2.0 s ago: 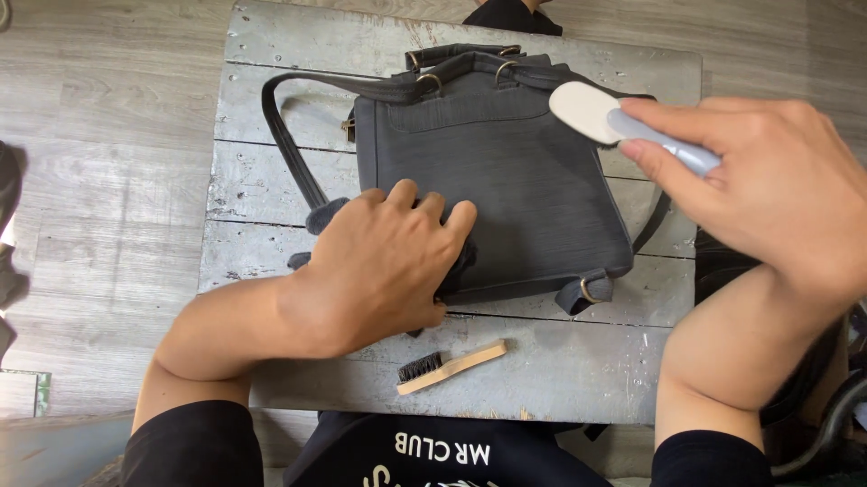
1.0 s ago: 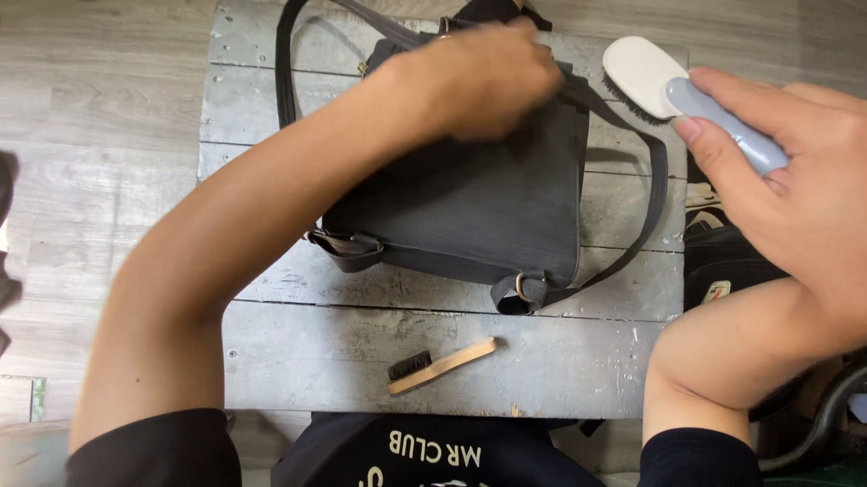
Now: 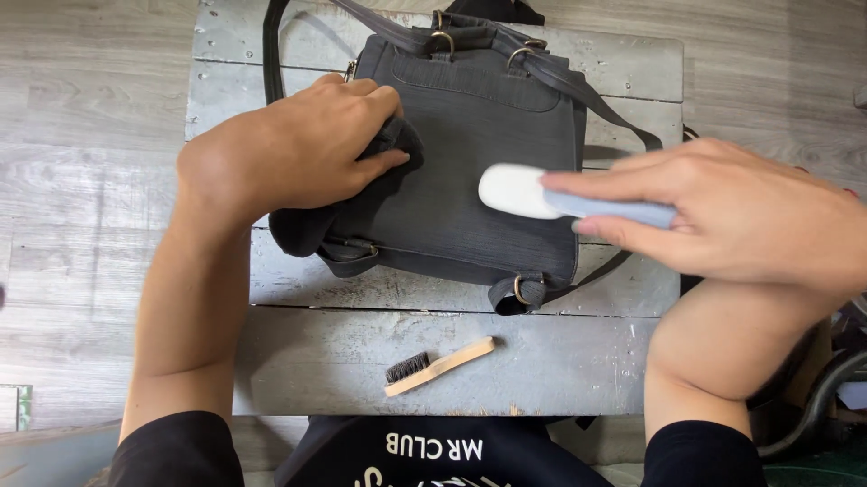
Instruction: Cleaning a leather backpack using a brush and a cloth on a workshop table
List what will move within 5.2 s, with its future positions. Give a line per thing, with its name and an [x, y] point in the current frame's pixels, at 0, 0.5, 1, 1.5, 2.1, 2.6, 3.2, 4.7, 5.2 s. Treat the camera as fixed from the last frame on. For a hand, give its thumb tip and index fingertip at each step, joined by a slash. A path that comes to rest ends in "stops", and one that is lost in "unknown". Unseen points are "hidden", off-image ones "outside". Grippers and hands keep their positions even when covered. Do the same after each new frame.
white brush with blue handle: [572, 200] [583, 157] [616, 162] [724, 112] [580, 246] [538, 235] [597, 134] [477, 197] [512, 171]
dark cloth: [345, 183] [346, 183] [393, 165] [456, 136] [355, 211] [329, 190] [380, 160] [269, 198] [310, 226]
left hand: [403, 161]/[370, 134] [404, 161]/[369, 138] [441, 190]/[440, 165] [495, 188]/[516, 197] [396, 187]/[386, 177] [376, 168]/[339, 155] [409, 165]/[408, 136] [286, 152]/[269, 146] [361, 209]/[329, 171]
right hand: [597, 208]/[551, 160] [601, 176]/[563, 134] [644, 199]/[614, 141] [721, 148]/[718, 78] [607, 257]/[552, 209] [562, 248]/[512, 198] [609, 174]/[584, 127] [503, 216]/[464, 166] [529, 204]/[494, 158]

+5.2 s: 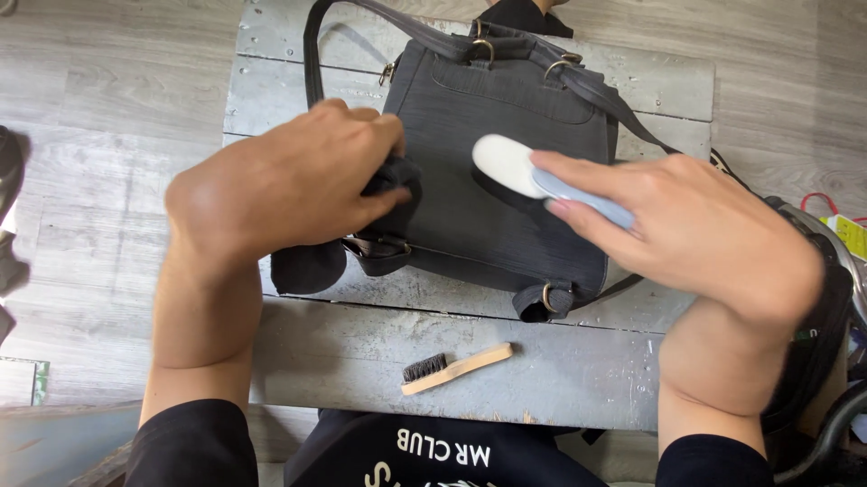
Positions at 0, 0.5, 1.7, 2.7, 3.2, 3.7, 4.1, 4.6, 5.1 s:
dark gray leather backpack: [490, 165] [498, 170] [514, 141] [512, 143] [512, 145] [512, 145] [519, 143] [517, 144] [507, 155]
white brush with blue handle: [549, 181] [539, 199] [520, 210] [484, 210] [548, 227] [589, 159] [571, 152] [566, 150] [558, 158]
dark cloth: [349, 223] [349, 206] [358, 189] [352, 187] [353, 188] [421, 180] [398, 198] [394, 199] [378, 200]
left hand: [399, 209]/[371, 171] [369, 241]/[382, 173] [395, 211]/[363, 172] [408, 168]/[370, 145] [410, 171]/[367, 147] [457, 180]/[438, 150] [428, 225]/[413, 221] [427, 223]/[412, 224] [417, 219]/[405, 222]
right hand: [565, 214]/[530, 167] [559, 247]/[592, 225] [533, 247]/[551, 216] [501, 230]/[481, 185] [551, 247]/[528, 204] [589, 185]/[590, 152] [583, 176]/[583, 168] [576, 174]/[580, 162] [573, 180]/[571, 169]

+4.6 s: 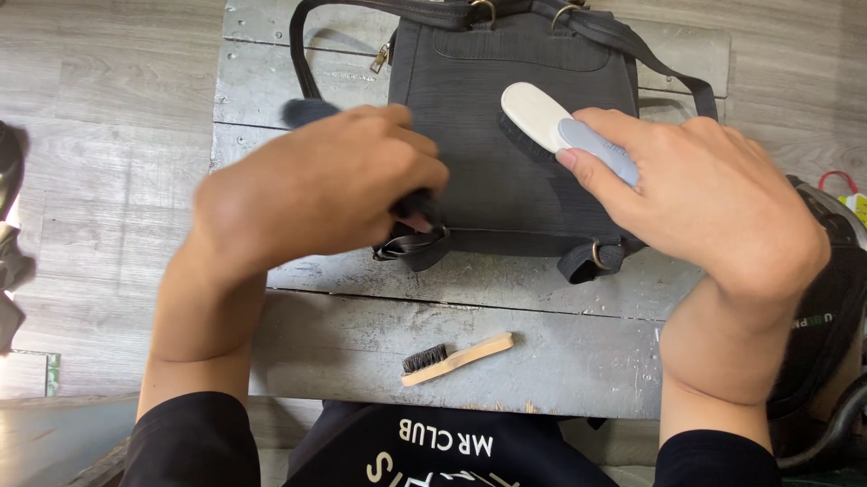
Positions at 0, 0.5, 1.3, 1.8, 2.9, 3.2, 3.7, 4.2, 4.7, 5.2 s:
dark gray leather backpack: [515, 129] [504, 141] [490, 143] [494, 141] stops
white brush with blue handle: [568, 134] [559, 142] [557, 137] [538, 110] [638, 175] [632, 171] [634, 171] [597, 151] [610, 168] [617, 195]
dark cloth: [386, 189] [370, 191] [340, 191] [350, 188] [447, 117] [450, 192] [450, 211] [407, 205] [375, 175] [379, 176]
left hand: [422, 214]/[406, 216] [412, 210]/[399, 213] [364, 165]/[325, 180] [376, 145]/[356, 144] [460, 133]/[480, 100] [446, 201]/[477, 175] [444, 208]/[470, 184] [407, 214]/[413, 163] [379, 180]/[358, 139] [389, 176]/[365, 140]
right hand: [578, 159]/[583, 145] [575, 165]/[573, 154] [564, 176]/[569, 156] [552, 140]/[548, 123] [638, 191]/[634, 156] [634, 190]/[631, 153] [635, 189]/[629, 150] [615, 182]/[602, 150] [627, 214]/[595, 164] [635, 240]/[598, 182]

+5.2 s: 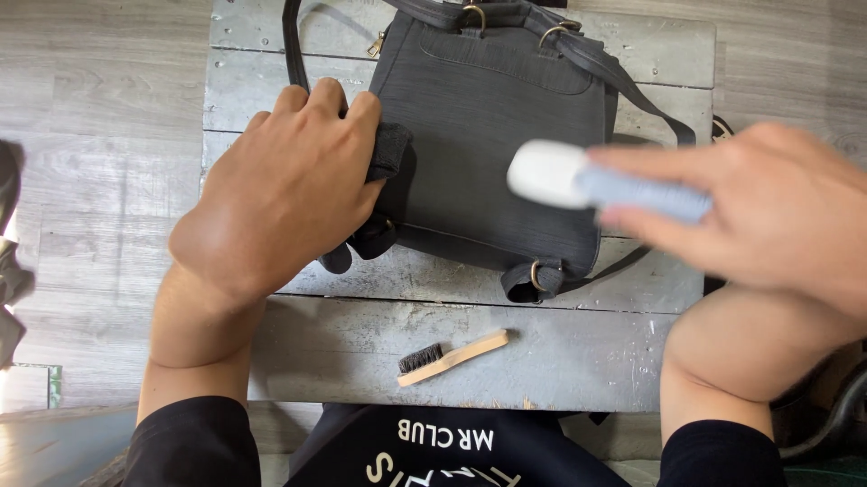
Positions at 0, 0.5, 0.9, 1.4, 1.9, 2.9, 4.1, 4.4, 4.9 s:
dark gray leather backpack: [482, 139] [482, 139] [482, 139] [482, 139] [482, 139] [482, 139] [451, 135] [449, 128] [444, 137]
white brush with blue handle: [603, 184] [615, 162] [606, 230] [630, 152] [634, 182] [670, 188] [542, 66] [568, 38] [595, 72]
dark cloth: [366, 173] [418, 182] [457, 183] [486, 194] [431, 179] [433, 173] [416, 150] [438, 178] [441, 172]
left hand: [375, 172]/[350, 138] [420, 205]/[411, 144] [455, 158]/[466, 138] [493, 219]/[528, 171] [465, 165]/[470, 160] [447, 148]/[452, 143] [455, 206]/[431, 116] [446, 199]/[460, 157] [457, 203]/[464, 142]
right hand: [622, 229]/[584, 172] [621, 214]/[594, 152] [633, 246]/[589, 184] [633, 179]/[620, 129] [640, 220]/[615, 161] [678, 219]/[658, 162] [583, 134]/[596, 117] [589, 104]/[627, 64] [610, 84]/[651, 106]

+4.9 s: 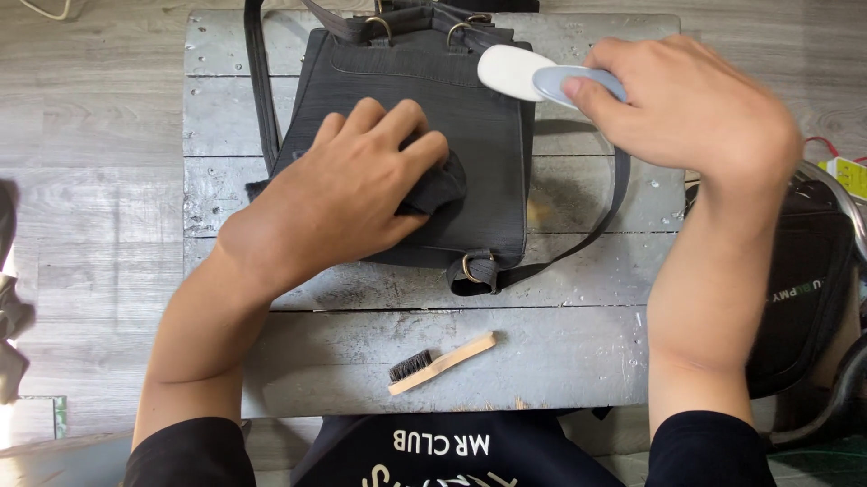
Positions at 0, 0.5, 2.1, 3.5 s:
white brush with blue handle: [549, 80] [553, 147] [837, 44] [569, 221]
dark cloth: [406, 187] [384, 163] [430, 159] [331, 221]
left hand: [426, 215]/[426, 157] [400, 174]/[379, 125] [459, 148]/[469, 131] [357, 208]/[337, 191]
right hand: [562, 91]/[606, 108] [564, 143]/[598, 155] [764, 20]/outside [576, 238]/[567, 238]

